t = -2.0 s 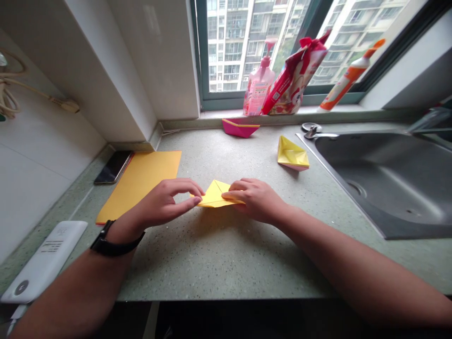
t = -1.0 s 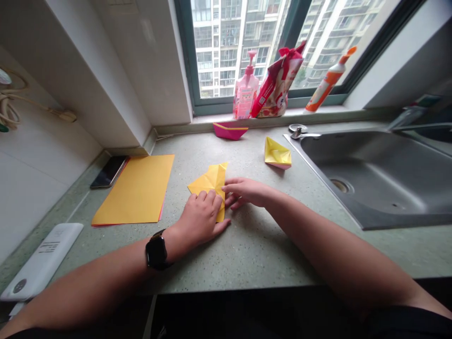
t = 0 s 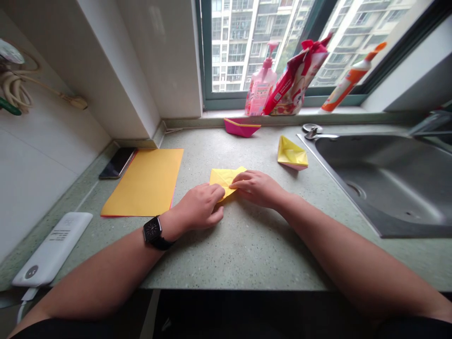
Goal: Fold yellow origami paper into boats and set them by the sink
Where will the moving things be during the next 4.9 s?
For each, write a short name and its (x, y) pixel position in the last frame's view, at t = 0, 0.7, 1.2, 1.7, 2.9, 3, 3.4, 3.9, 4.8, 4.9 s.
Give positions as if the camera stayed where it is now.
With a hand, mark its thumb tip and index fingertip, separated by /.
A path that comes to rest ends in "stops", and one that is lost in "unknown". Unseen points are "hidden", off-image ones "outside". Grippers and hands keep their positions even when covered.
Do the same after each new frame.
partly folded yellow origami paper: (225, 182) (225, 192) (228, 195) (230, 193) (232, 191) (233, 191) (234, 191) (232, 191) (228, 188) (227, 188)
left hand: (221, 207)/(222, 202) (220, 207)/(212, 213) (216, 200)/(224, 192) (224, 204)/(234, 204) (225, 211)/(233, 206) (226, 212)/(233, 206) (226, 213)/(233, 206) (226, 213)/(232, 206) (227, 216)/(232, 205) (226, 216)/(229, 209)
right hand: (237, 190)/(230, 192) (238, 203)/(237, 208) (239, 194)/(233, 194) (238, 194)/(230, 190) (241, 210)/(232, 208) (241, 209)/(233, 209) (252, 204)/(251, 211) (261, 201)/(262, 210) (238, 208)/(226, 206) (237, 208)/(227, 206)

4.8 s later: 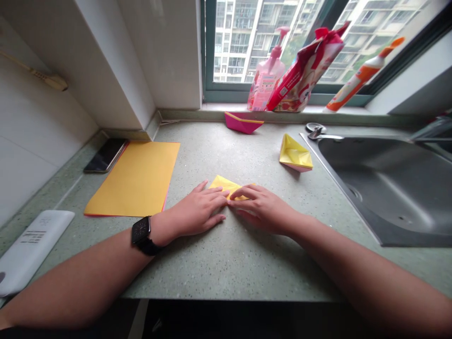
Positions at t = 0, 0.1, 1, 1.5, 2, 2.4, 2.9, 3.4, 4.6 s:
left hand: (224, 218)/(229, 206) (223, 218)/(226, 210) (198, 217)/(188, 226) (208, 208)/(202, 209) (218, 223)/(223, 211) (217, 221)/(219, 213) (219, 219)/(225, 208) (210, 240)/(223, 214) (222, 213)/(223, 214)
right hand: (236, 209)/(224, 207) (236, 210)/(225, 208) (236, 210)/(224, 208) (234, 211)/(223, 208) (239, 209)/(231, 208) (256, 201)/(258, 209) (237, 209)/(230, 204) (233, 210)/(225, 196) (233, 220)/(224, 202)

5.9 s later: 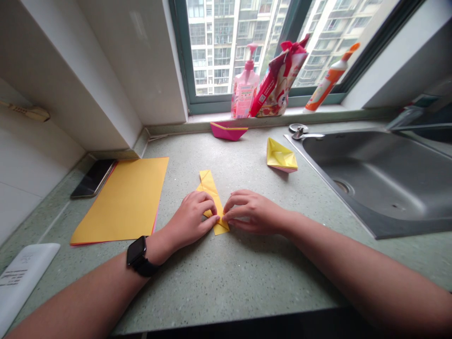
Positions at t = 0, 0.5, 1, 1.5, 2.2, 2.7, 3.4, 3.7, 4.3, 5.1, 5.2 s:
left hand: (217, 218)/(215, 220) (212, 219)/(219, 219) (211, 230)/(223, 230) (211, 232)/(220, 231) (214, 239)/(225, 231) (216, 250)/(225, 232) (216, 249)/(225, 231) (216, 249)/(225, 231) (217, 247)/(219, 228) (221, 248)/(221, 227) (219, 246)/(218, 226)
right hand: (229, 223)/(223, 225) (229, 226)/(222, 228) (230, 228)/(222, 230) (232, 232)/(226, 236) (236, 229)/(224, 230) (237, 233)/(227, 236) (236, 234)/(227, 236) (239, 231)/(233, 237) (235, 234)/(231, 238) stops

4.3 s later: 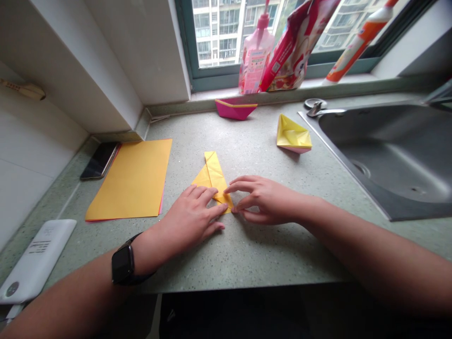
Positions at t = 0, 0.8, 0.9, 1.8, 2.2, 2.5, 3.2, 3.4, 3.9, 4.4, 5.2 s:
partly folded yellow origami paper: (215, 179) (215, 179) (214, 180) (215, 181) (215, 181) (215, 176) (229, 189) (231, 185) (227, 182) (226, 179) (227, 178)
left hand: (222, 226)/(224, 208) (226, 227)/(227, 207) (224, 224)/(223, 206) (221, 218)/(219, 208) (204, 189)/(203, 177) (205, 191)/(202, 185) (225, 221)/(231, 198) (222, 220)/(229, 189) (213, 200)/(214, 199) (218, 201)/(214, 204) (216, 201)/(216, 197)
right hand: (240, 214)/(236, 218) (240, 214)/(234, 217) (240, 213)/(234, 217) (240, 213)/(233, 216) (241, 212)/(234, 216) (245, 192)/(246, 195) (239, 189)/(233, 189) (237, 193)/(232, 191) (236, 195)/(233, 188) (235, 198)/(226, 199) (235, 206)/(222, 205)

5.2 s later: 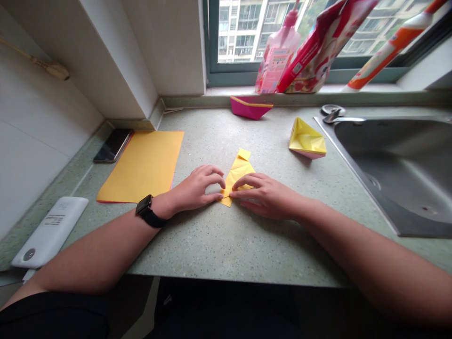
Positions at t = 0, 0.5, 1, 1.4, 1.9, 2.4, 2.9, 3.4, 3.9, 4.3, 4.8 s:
left hand: (223, 196)/(224, 193) (219, 211)/(229, 200) (217, 213)/(220, 210) (218, 213)/(220, 210) (219, 212)/(227, 202) (221, 212)/(220, 209) (217, 210)/(214, 212) (220, 208)/(217, 210) (224, 202)/(223, 199) (225, 205)/(225, 197) (223, 203)/(221, 199)
right hand: (241, 203)/(229, 200) (240, 204)/(229, 202) (240, 204)/(229, 201) (236, 205)/(225, 202) (243, 193)/(231, 188) (240, 197)/(232, 198) (241, 198)/(232, 199) (240, 199)/(234, 200) (243, 197)/(235, 192) (247, 187)/(236, 186) (250, 172)/(245, 159)

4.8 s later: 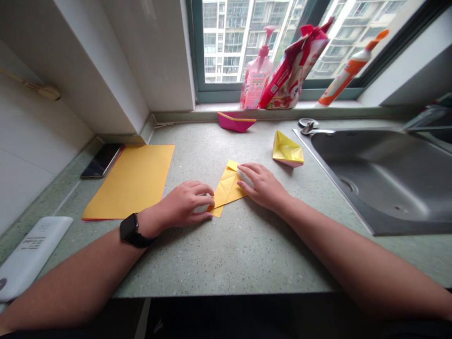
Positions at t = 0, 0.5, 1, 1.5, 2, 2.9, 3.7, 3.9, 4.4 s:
partly folded yellow origami paper: (228, 188) (230, 199) (226, 196) (229, 197) (225, 170) (223, 196) (223, 202) (220, 198) (212, 189)
left hand: (213, 214)/(212, 210) (213, 220)/(212, 215) (203, 201)/(197, 198) (203, 197)/(199, 192) (199, 184)/(198, 188) (212, 207)/(222, 207) (213, 208)/(223, 203) (216, 212)/(225, 211) (210, 202)/(215, 194)
right hand: (238, 182)/(234, 169) (239, 184)/(238, 186) (243, 184)/(241, 181) (245, 182)/(246, 183) (253, 168)/(249, 172) (237, 189)/(234, 185) (233, 204)/(220, 200) (231, 200)/(220, 197) (231, 220)/(224, 207)

